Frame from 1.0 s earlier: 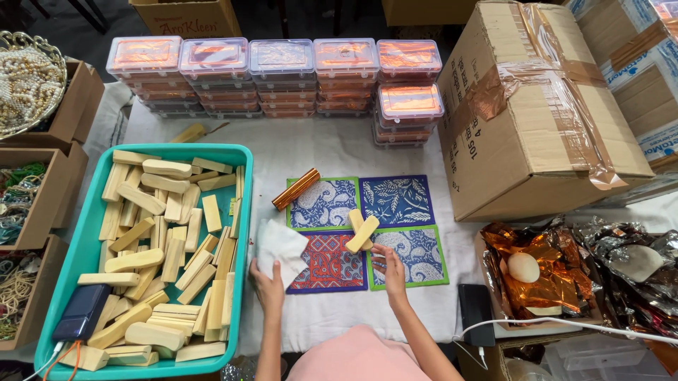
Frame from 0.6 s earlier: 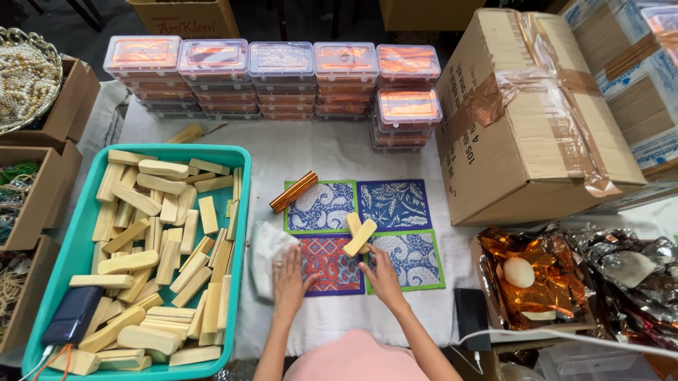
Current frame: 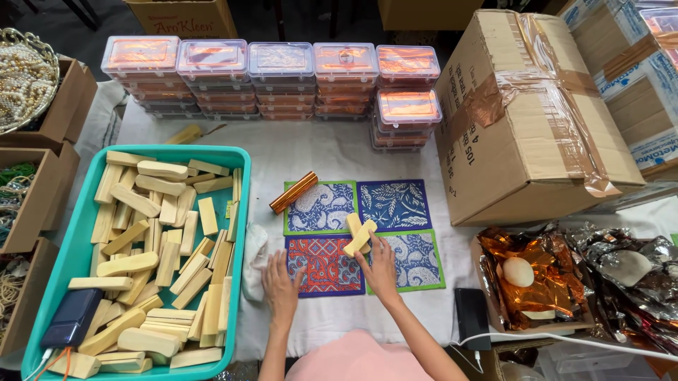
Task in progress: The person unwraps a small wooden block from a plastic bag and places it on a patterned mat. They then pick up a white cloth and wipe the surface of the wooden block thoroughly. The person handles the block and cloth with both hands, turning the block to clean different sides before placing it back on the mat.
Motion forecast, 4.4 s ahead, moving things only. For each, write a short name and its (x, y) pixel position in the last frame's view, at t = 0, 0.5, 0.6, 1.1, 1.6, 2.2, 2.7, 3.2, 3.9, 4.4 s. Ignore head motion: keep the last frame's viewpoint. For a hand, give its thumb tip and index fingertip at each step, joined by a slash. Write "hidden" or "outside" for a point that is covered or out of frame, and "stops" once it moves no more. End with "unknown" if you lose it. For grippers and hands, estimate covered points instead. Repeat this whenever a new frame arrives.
pale wooden block: (360, 237) (365, 234) (366, 235) (358, 250) (400, 238) (370, 239) (390, 236) (370, 245) (361, 244) (357, 244)
pale wooden block: (357, 230) (356, 228) (357, 230) (345, 246) (336, 237) (344, 239) (341, 236) (360, 245) stops
left hand: (304, 269)/(282, 250) (325, 283)/(321, 268) (326, 280)/(318, 262) (343, 245)/(343, 239) (330, 241)/(331, 229) (341, 244)/(338, 233) (340, 242)/(341, 233) (368, 255)/(358, 240) (354, 262)/(354, 229) (344, 256)/(342, 237)
right hand: (356, 253)/(373, 232) (356, 250)/(360, 224) (359, 249)/(359, 226) (356, 260)/(358, 235) (400, 241)/(408, 233) (377, 242)/(372, 234) (393, 237)/(392, 225) (374, 244)/(372, 233) (389, 246)/(396, 234) (371, 256)/(369, 231)

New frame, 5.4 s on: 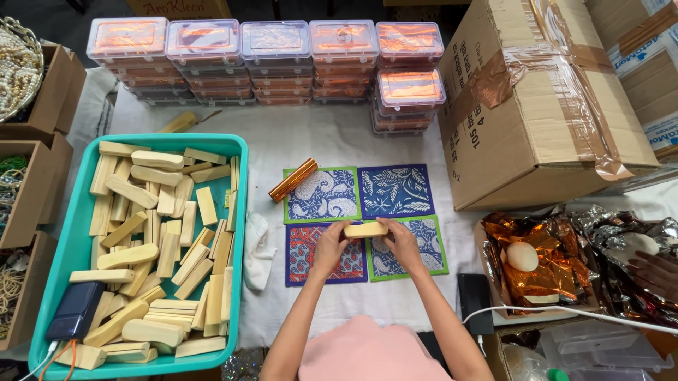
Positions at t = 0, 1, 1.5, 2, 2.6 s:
left hand: (350, 240)/(349, 220) (376, 279)/(380, 262) (350, 241)/(341, 222) (354, 243)/(343, 220) (351, 237)/(352, 222)
right hand: (380, 239)/(378, 217) (420, 233)/(436, 218) (378, 223)/(382, 212) (380, 225)/(384, 214) (379, 237)/(374, 215)

